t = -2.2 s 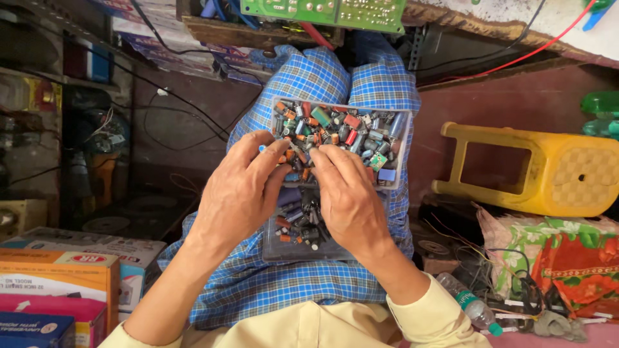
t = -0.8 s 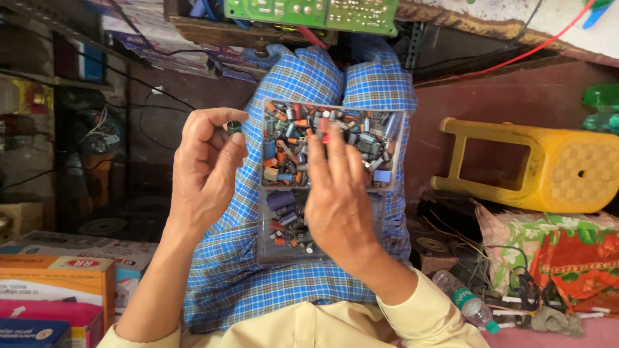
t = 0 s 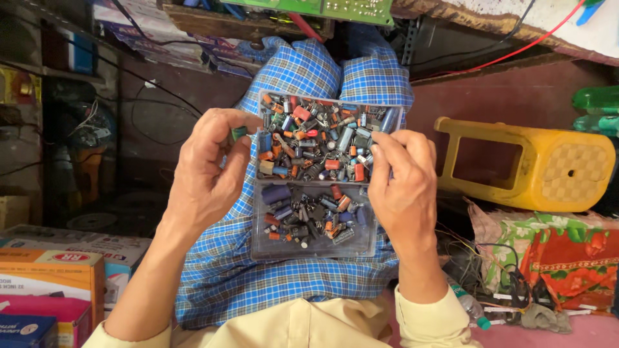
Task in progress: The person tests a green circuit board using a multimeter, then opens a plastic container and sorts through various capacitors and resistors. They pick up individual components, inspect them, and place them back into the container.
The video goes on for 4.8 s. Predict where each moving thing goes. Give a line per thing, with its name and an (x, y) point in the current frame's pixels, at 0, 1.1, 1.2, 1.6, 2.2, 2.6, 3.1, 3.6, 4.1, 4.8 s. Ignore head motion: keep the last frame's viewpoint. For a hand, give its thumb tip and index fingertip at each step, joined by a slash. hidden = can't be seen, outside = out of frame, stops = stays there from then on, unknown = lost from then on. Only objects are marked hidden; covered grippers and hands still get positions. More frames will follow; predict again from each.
green cylindrical capacitor: (238, 132) (229, 140) (230, 140) (227, 142) (229, 143) (227, 142) (230, 146) (226, 146) (231, 145) (236, 148)
left hand: (245, 140)/(256, 124) (228, 150)/(251, 134) (229, 151)/(252, 135) (226, 152)/(249, 136) (228, 150)/(249, 138) (228, 149)/(248, 139) (231, 153)/(249, 141) (229, 154)/(248, 141) (234, 156)/(255, 140) (235, 157)/(256, 142)
right hand: (378, 149)/(378, 134) (378, 149)/(378, 131) (380, 148)/(380, 131) (370, 149)/(373, 136) (317, 158)/(333, 127) (360, 171)/(372, 142) (325, 176)/(341, 139) (384, 151)/(391, 127) (342, 167)/(349, 138) (367, 165)/(361, 151)

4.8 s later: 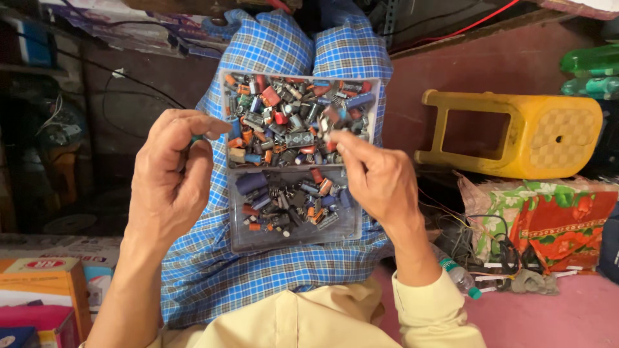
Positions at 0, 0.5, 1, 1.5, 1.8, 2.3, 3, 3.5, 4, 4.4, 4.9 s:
green cylindrical capacitor: (197, 138) (217, 147) (252, 161) (280, 171) (296, 177) stops
long dark grey capacitor: (299, 139) (299, 139) (309, 142) (352, 212) (363, 187) (347, 220) stops
small black component: hidden hidden hidden hidden hidden hidden hidden hidden (292, 138) (284, 148) (299, 191)
left hand: (197, 148)/(218, 130) (230, 158)/(235, 129) (295, 206)/(295, 177) (273, 181)/(292, 155) (279, 175)/(295, 153) (278, 173)/(282, 160) (271, 161)/(280, 147) (280, 158)/(293, 143) (280, 149)/(292, 129) (271, 159)/(282, 135) (288, 206)/(289, 186)
right hand: (344, 146)/(338, 132) (336, 156)/(338, 131) (316, 152)/(321, 132) (350, 224)/(364, 211) (358, 199)/(369, 184) (351, 215)/(355, 202) (333, 151)/(328, 140) (330, 153)/(321, 141) (339, 146)/(332, 133) (322, 149)/(317, 137) (310, 203)/(304, 179)

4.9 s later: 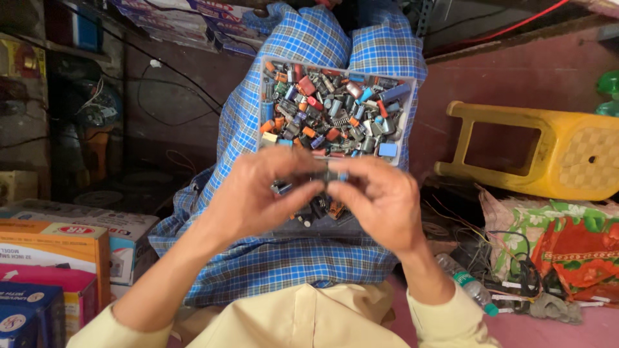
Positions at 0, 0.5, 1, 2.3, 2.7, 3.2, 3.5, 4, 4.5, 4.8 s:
small black component: (327, 176) (319, 195) hidden hidden hidden hidden hidden hidden hidden hidden
cream box capacitor: (269, 139) (269, 139) (265, 138) (231, 134) (225, 136) (216, 136) (220, 136) (268, 189) (268, 195) (268, 198)
orange cylindrical capacitor: hidden hidden hidden hidden hidden (299, 129) (305, 128) (317, 128) (318, 208) (318, 208)
left hand: (316, 189)/(318, 169) (304, 209)/(309, 187) (259, 154)/(259, 128) (233, 139)/(234, 120) (226, 138)/(231, 121) (217, 139)/(222, 124) (221, 140)/(224, 125) (268, 198)/(271, 178) (274, 188)/(274, 172) (287, 138)/(281, 107)
right hand: (336, 189)/(332, 165) (337, 209)/(337, 193) (304, 149)/(278, 123) (300, 139)/(275, 113) (306, 142)/(295, 120) (312, 145)/(298, 117) (337, 154)/(303, 127) (330, 141)/(320, 123) (340, 221)/(334, 199) (334, 131)/(330, 103)

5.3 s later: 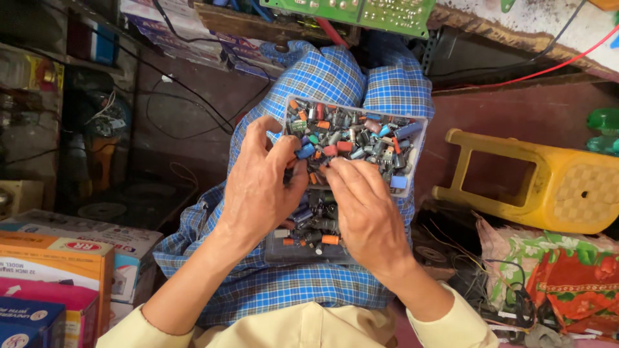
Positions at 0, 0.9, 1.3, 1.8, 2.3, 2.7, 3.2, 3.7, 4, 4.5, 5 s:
left hand: (305, 165)/(297, 141) (299, 171)/(297, 126) (302, 174)/(295, 137) (298, 177)/(278, 124) (302, 178)/(281, 126) (304, 157)/(291, 105) (294, 155)/(289, 114) (329, 146)/(340, 101) (319, 142)/(330, 102) (304, 133)/(313, 103) (281, 137)/(309, 111)
right hand: (342, 195)/(329, 167) (330, 174)/(316, 143) (341, 147)/(337, 128) (356, 143)/(351, 130) (362, 172)/(368, 154) (359, 181)/(367, 160) (321, 189)/(329, 136) (413, 176)/(417, 157) (397, 168)/(403, 143) (379, 150)/(388, 127) (305, 189)/(324, 146)

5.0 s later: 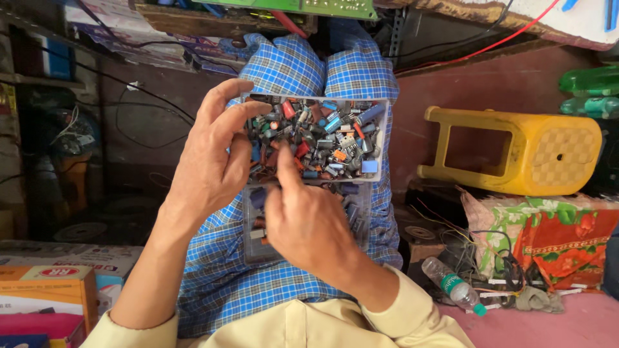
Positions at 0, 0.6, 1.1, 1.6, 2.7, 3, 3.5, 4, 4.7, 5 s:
left hand: (241, 138)/(265, 108) (278, 155)/(276, 118) (296, 172)/(283, 114) (292, 178)/(281, 116) (280, 188)/(253, 119) (277, 189)/(249, 122) (309, 182)/(290, 109) (304, 157)/(295, 103) (315, 159)/(308, 94) (309, 155)/(306, 94)
right hand: (274, 188)/(289, 142) (303, 177)/(322, 143) (347, 177)/(341, 158) (375, 146)/(364, 126) (343, 181)/(346, 166) (334, 171)/(332, 155) (367, 140)/(373, 129) (364, 169)/(371, 161) (380, 157)/(381, 147) (362, 187)/(359, 176)

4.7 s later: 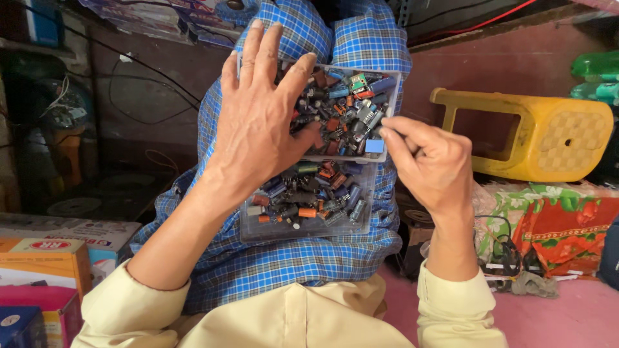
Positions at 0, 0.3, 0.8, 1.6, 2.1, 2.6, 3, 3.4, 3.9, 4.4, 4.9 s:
tiny silver component: hidden hidden hidden (371, 143) (363, 134) (348, 194) hidden hidden hidden hidden hidden
left hand: (315, 132)/(309, 57) (309, 127)/(307, 57) (308, 129)/(306, 60) (225, 131)/(210, 114) (190, 124)/(177, 115) (204, 119)/(195, 111) (213, 121)/(203, 113) (217, 121)/(208, 115) (219, 121)/(208, 111) (217, 119)/(206, 109) (208, 122)/(199, 113)
right hand: (386, 130)/(386, 119) (364, 162)/(361, 151) (358, 151)/(363, 143) (373, 146)/(377, 138) (362, 138)/(368, 136) (354, 195)/(357, 189) (356, 163)/(372, 135) (309, 189)/(323, 145) (351, 179)/(366, 145) (353, 182)/(370, 146) (356, 149)/(375, 118)

